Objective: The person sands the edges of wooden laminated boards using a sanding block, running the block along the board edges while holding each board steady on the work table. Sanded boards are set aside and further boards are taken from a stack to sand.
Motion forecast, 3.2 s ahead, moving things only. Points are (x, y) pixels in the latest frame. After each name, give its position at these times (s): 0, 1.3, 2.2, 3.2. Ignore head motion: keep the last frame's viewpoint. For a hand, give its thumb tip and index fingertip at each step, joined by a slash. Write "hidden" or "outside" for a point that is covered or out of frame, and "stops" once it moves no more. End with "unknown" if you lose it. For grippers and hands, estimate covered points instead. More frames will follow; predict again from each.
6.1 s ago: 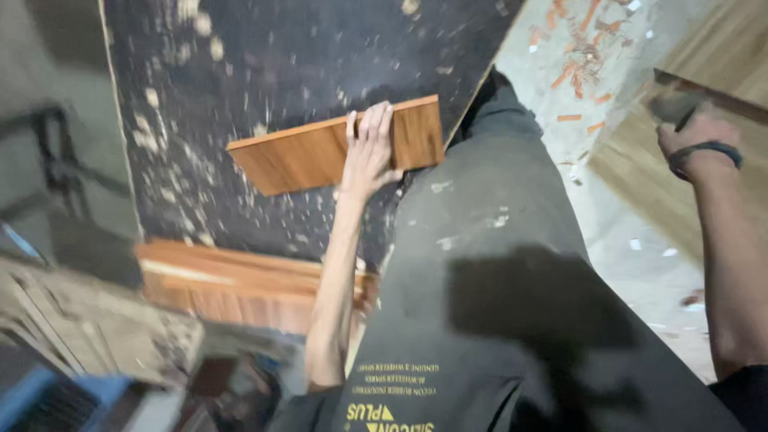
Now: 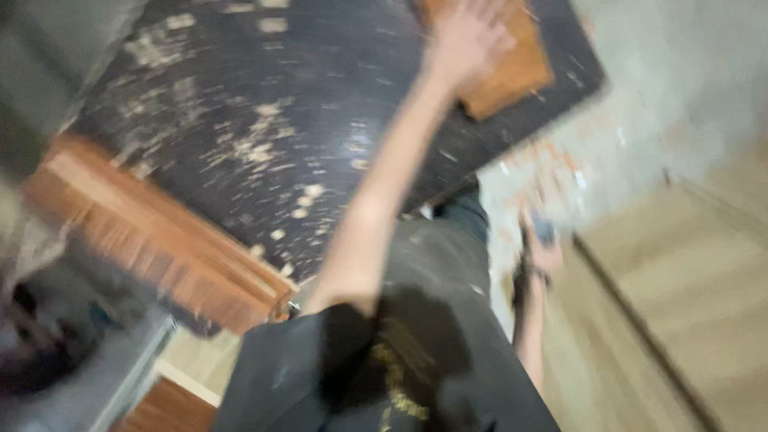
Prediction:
sanding tool with dark handle: (542, 229) (534, 235) (414, 283) (419, 243)
orange-brown laminated board: (492, 50) (521, 35) hidden hidden
orange-brown laminated board: (144, 246) (242, 192) (310, 195) (312, 193)
left hand: (524, 39)/(513, 20) (258, 191)/(221, 183) (320, 204)/(319, 204) (314, 201)/(313, 200)
right hand: (524, 218)/(543, 221) (536, 201)/(536, 200) (412, 282)/(414, 256) (409, 260)/(400, 272)

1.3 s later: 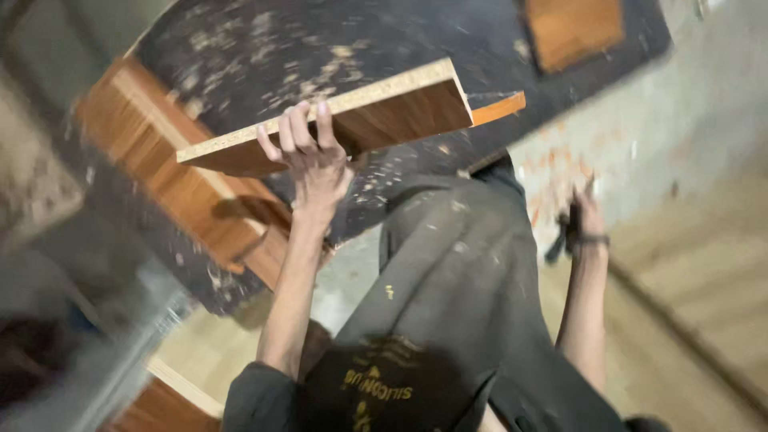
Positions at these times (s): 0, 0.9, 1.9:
sanding tool with dark handle: (574, 218) (482, 234) (482, 201)
orange-brown laminated board: (330, 122) (374, 151) (373, 151)
left hand: (331, 135)/(319, 105) (382, 160)/(383, 159) (376, 159)/(374, 157)
right hand: (578, 184)/(575, 185) (484, 229)/(477, 212) (474, 214)/(463, 228)

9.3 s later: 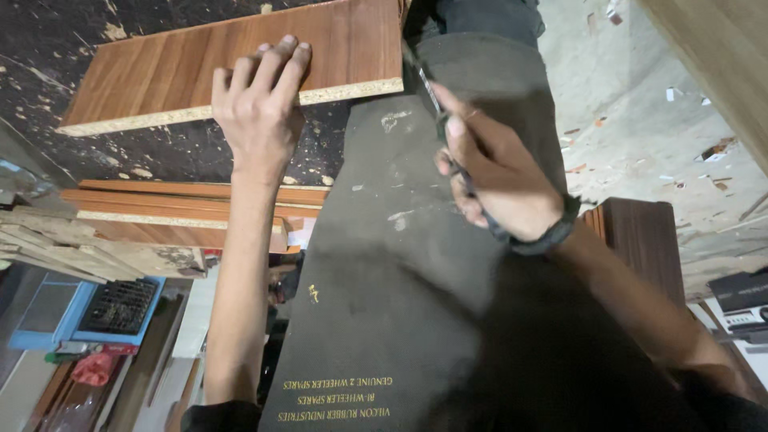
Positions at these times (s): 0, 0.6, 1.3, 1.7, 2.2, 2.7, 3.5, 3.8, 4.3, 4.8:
sanding tool with dark handle: (432, 98) (420, 64) (420, 65) (416, 56) (416, 45) (412, 30) outside outside outside outside
orange-brown laminated board: (240, 66) (236, 67) (241, 70) (238, 72) (237, 77) (247, 78) (262, 59) (250, 42) (244, 37) (236, 41)
left hand: (284, 73)/(299, 48) (289, 75)/(300, 52) (290, 72)/(301, 53) (287, 77)/(298, 55) (287, 80)/(299, 55) (305, 82)/(316, 62) (325, 80)/(284, 4) (338, 87)/outside (326, 82)/outside (327, 83)/outside
right hand: (455, 138)/(446, 94) (432, 95)/(420, 71) (452, 119)/(433, 92) (436, 95)/(435, 134) (431, 109)/(414, 89) (428, 52)/(417, 26) outside outside outside outside

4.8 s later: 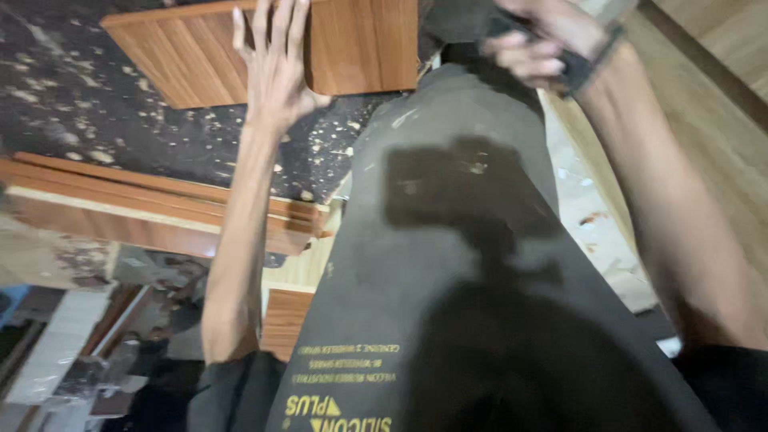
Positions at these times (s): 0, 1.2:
sanding tool with dark handle: (474, 22) (509, 52)
orange-brown laminated board: (264, 50) (246, 40)
left hand: (334, 108)/(295, 6) (452, 10)/outside
right hand: (511, 6)/(527, 34) (540, 50)/(526, 64)

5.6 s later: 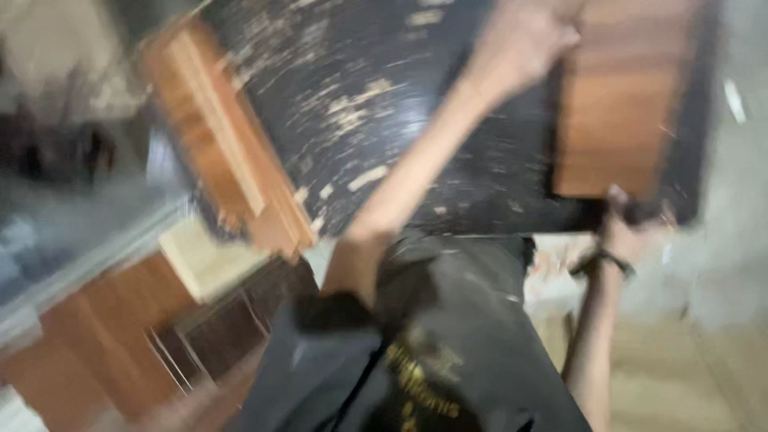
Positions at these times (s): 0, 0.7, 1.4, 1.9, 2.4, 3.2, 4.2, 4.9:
sanding tool with dark handle: hidden (523, 236) (494, 274) (453, 288) (460, 283) (429, 295) (448, 271) (451, 275)
orange-brown laminated board: (624, 90) (645, 79) hidden hidden hidden hidden hidden hidden
orange-brown laminated board: (204, 132) (231, 138) (391, 219) (410, 215) (407, 220) (398, 211) (395, 213) (402, 213)
right hand: (611, 195)/(637, 203) (548, 221)/(530, 236) (513, 281)/(495, 268) (459, 294)/(435, 289) (455, 304)/(462, 279) (438, 326)/(437, 311) (445, 302)/(442, 287) (457, 303)/(458, 278)

